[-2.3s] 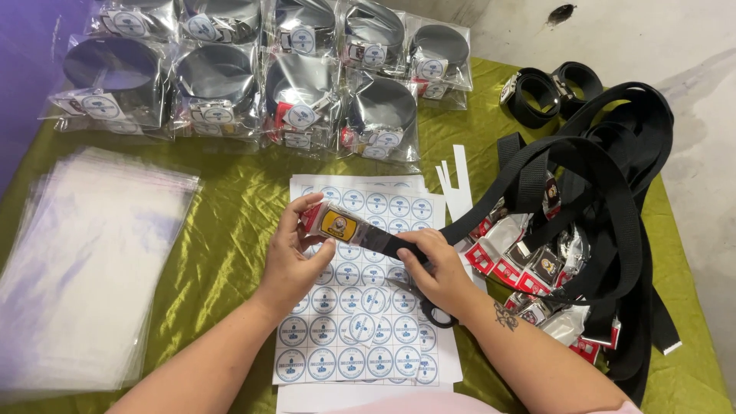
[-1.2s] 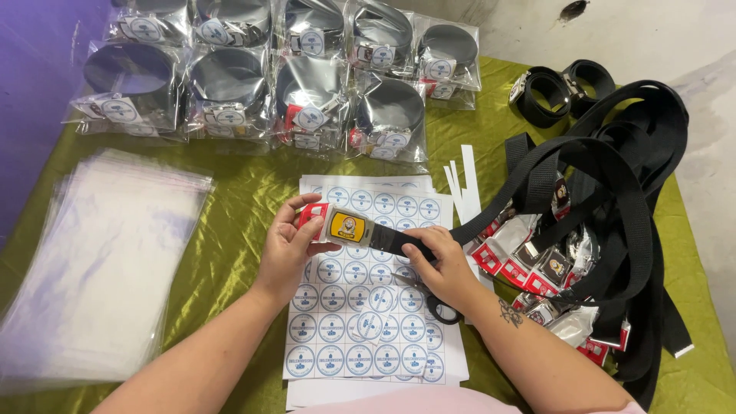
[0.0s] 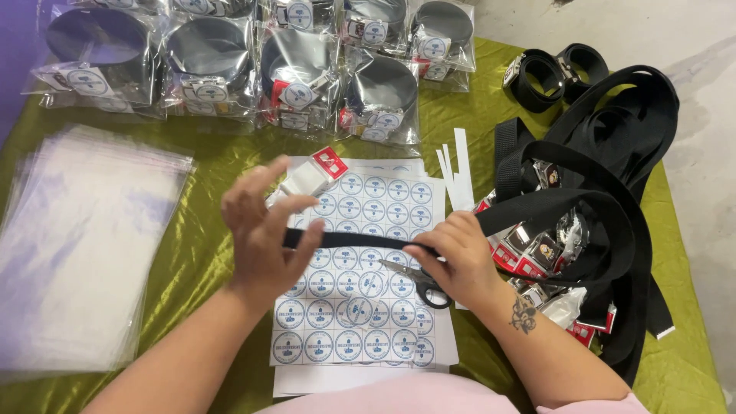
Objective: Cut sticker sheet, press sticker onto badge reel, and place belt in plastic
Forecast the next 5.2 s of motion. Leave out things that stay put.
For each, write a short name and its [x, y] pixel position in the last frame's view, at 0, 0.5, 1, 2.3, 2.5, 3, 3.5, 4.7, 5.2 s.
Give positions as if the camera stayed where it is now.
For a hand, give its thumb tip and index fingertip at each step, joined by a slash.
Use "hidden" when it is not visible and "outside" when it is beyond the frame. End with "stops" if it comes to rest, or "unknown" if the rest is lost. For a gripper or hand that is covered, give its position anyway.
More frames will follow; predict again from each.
black belt with yellow buckle and red tag: [397, 243] [373, 232] [342, 262] [326, 236] [327, 234] [337, 238] [339, 234] [342, 216] [354, 221]
left hand: [325, 223]/[318, 208] [247, 219]/[252, 215] [288, 259]/[284, 261] [330, 224]/[326, 189] [335, 224]/[331, 196] [375, 299]/[369, 253] [374, 324]/[362, 269] [345, 240]/[339, 238] [328, 234]/[326, 227]
right hand: [407, 246]/[413, 244] [429, 249]/[435, 246] [432, 273]/[435, 263] [454, 236]/[449, 231] [452, 229]/[446, 224] [386, 243]/[378, 211] [358, 268]/[340, 234] [391, 254]/[380, 247] [442, 224]/[436, 231]

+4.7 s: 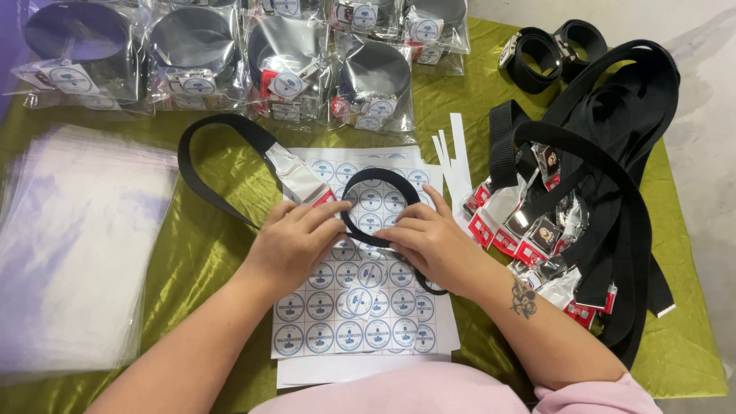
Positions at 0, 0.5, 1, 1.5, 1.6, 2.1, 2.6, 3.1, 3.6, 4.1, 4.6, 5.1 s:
black belt with yellow buckle and red tag: [339, 207] [352, 212] [356, 213] [350, 215] [347, 212] [345, 207] [359, 209] [369, 216] [361, 204] [365, 203] [360, 201] [359, 205]
left hand: [343, 231]/[338, 230] [326, 225]/[323, 219] [327, 231]/[326, 226] [334, 234]/[334, 230] [335, 234]/[333, 230] [325, 229]/[323, 220] [329, 235]/[326, 226] [331, 237]/[325, 226] [301, 211]/[319, 193] [328, 221]/[335, 195] [293, 196]/[283, 160] [177, 197]/[154, 193]
right hand: [391, 243]/[379, 237] [442, 212]/[436, 219] [446, 202]/[429, 182] [400, 185]/[404, 190] [374, 191]/[384, 185] [394, 230]/[378, 227] [408, 220]/[410, 220] [410, 172]/[404, 182] [368, 224]/[353, 214] [399, 214]/[388, 220] [361, 233]/[386, 226] [361, 245]/[387, 229]

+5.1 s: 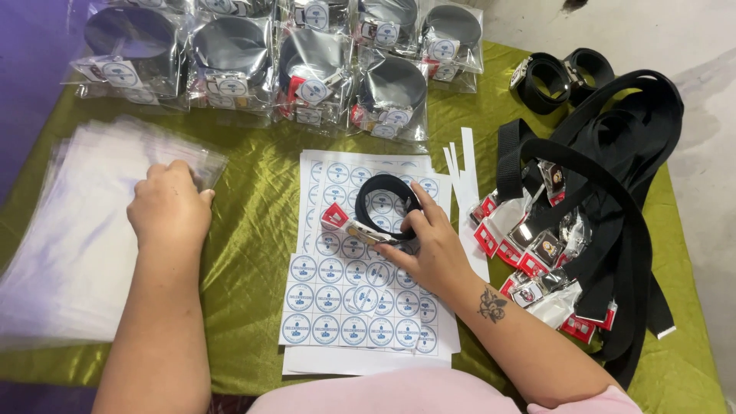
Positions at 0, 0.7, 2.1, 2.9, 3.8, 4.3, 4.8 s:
black belt with yellow buckle and red tag: [382, 209] [384, 212] [404, 246] [391, 270] [366, 239] [362, 226] [368, 210]
clear plastic bag: [121, 230] [136, 205] [299, 189] [324, 213] [345, 216] [354, 219] [378, 231]
left hand: [209, 191]/[188, 186] [205, 176]/[191, 183] [345, 243]/[342, 252] [383, 277]/[406, 253] [375, 256]/[379, 242] [349, 236]/[364, 228] [381, 267]/[390, 217]
right hand: [381, 249]/[407, 235] [386, 241]/[409, 231] [410, 252]/[402, 252] [396, 268]/[388, 268] [382, 275]/[384, 239] [376, 282]/[379, 236] [401, 257]/[396, 236]

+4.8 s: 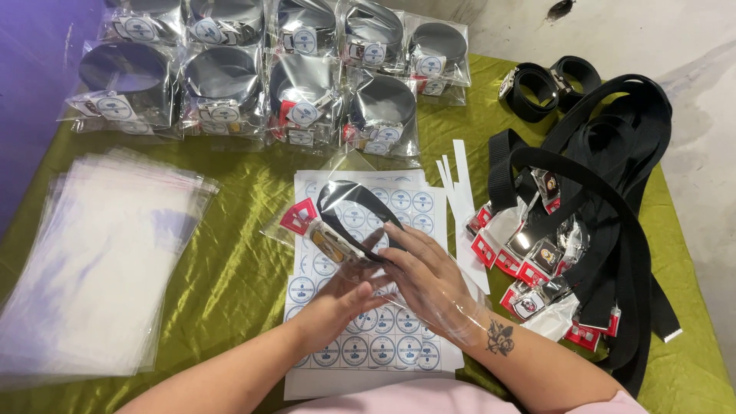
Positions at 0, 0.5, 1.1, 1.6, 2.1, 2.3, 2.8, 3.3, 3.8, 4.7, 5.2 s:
black belt with yellow buckle and red tag: [354, 223] [355, 227] [360, 235] [351, 230] [363, 212] [353, 226] [340, 206] [329, 192] [329, 198] stops
clear plastic bag: [362, 244] [366, 248] [361, 243] [366, 243] [385, 241] [383, 242] [372, 208] [361, 201] stops
black-handled scissors: [448, 278] [448, 278] [448, 278] [448, 278] [448, 278] [448, 278] [448, 278] [448, 278] [437, 272] [423, 266] [391, 293]
round blue-and-white sticker: [365, 319] [365, 319] [365, 319] [365, 319] [365, 319] [365, 319] [365, 319] [365, 319] [362, 295] [352, 248] [349, 257]
round blue-and-white sticker: [375, 287] [375, 287] [375, 287] [375, 287] [375, 287] [375, 287] [375, 287] [375, 287] [378, 273] [380, 234] [372, 232]
left hand: [367, 280]/[376, 229] [357, 256]/[366, 237] [357, 252]/[352, 229] [372, 263]/[373, 246] [277, 220]/[320, 188] [322, 247]/[301, 159] [336, 247]/[339, 189] [346, 233]/[351, 214] [364, 285]/[361, 264] [356, 245]/[354, 238] [353, 244]/[347, 252]
right hand: [387, 269]/[381, 248] [379, 279]/[360, 263] [369, 280]/[373, 271] [376, 279]/[362, 264] [395, 252]/[385, 241] [384, 252]/[376, 238] [449, 201]/[436, 180] [376, 290]/[359, 265] [377, 288]/[373, 263] [448, 287]/[445, 268] [401, 333]/[393, 316]

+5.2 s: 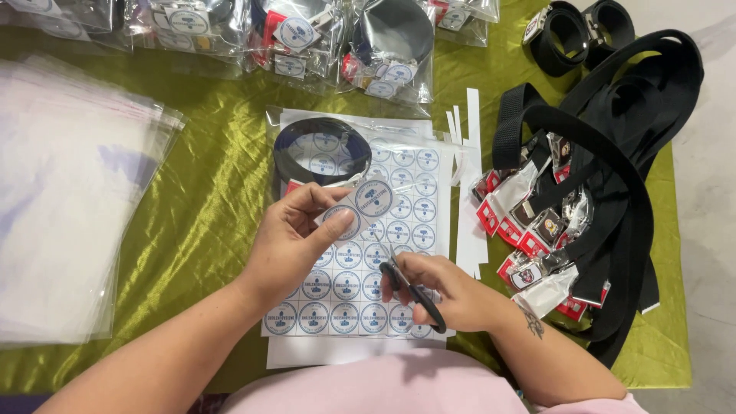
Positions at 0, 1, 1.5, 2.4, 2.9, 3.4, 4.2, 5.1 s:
clear plastic bag: [362, 167] [362, 167] [362, 167] [362, 167] [362, 167] [362, 167] [362, 167] [372, 153]
black-handled scissors: [405, 285] [400, 290] [396, 284] [422, 286] [419, 289] [418, 288] [427, 257] [411, 262]
round blue-and-white sticker: [342, 222] [360, 254] [357, 251] [375, 270] [377, 278] [379, 281] [402, 261] [428, 158]
round blue-and-white sticker: [374, 198] [379, 307] stops
left hand: [350, 211]/[342, 218] [366, 246]/[357, 254] [362, 245]/[353, 250] [371, 262]/[391, 245] [380, 273]/[402, 238] [383, 274]/[403, 240] [385, 262]/[416, 236] [307, 152]/[313, 116]
right hand: [401, 317]/[388, 290] [397, 324]/[384, 295] [388, 311]/[388, 298] [418, 303]/[430, 296] [420, 314]/[432, 303] [419, 309]/[430, 300] [426, 275]/[417, 256] [427, 158]/[423, 148]

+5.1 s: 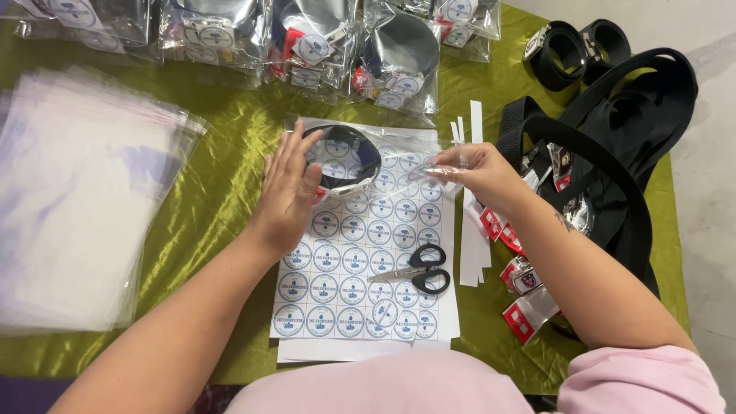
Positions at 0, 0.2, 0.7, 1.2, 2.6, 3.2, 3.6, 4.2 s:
black belt with yellow buckle and red tag: [339, 161] [339, 163] [340, 166] [339, 167] [343, 166] [344, 198] [337, 206] [356, 182]
clear plastic bag: [379, 168] [381, 168] [378, 171] [373, 172] [390, 173] [367, 170] [364, 171] [370, 168]
round blue-and-white sticker: [432, 173] [415, 180] [361, 199] [349, 207] [353, 204] hidden hidden hidden
left hand: [320, 166]/[324, 132] [327, 174]/[328, 138] [316, 176]/[328, 140] [316, 177]/[328, 142] [321, 176]/[329, 144] [311, 150]/[297, 170] [315, 153]/[321, 154] [294, 163]/[300, 165]
right hand: [431, 172]/[427, 163] [414, 183]/[409, 175] [366, 199]/[362, 191] [365, 204]/[359, 177] [420, 185]/[385, 190] [460, 170]/[455, 161] [402, 177]/[398, 179] [444, 176]/[443, 174]

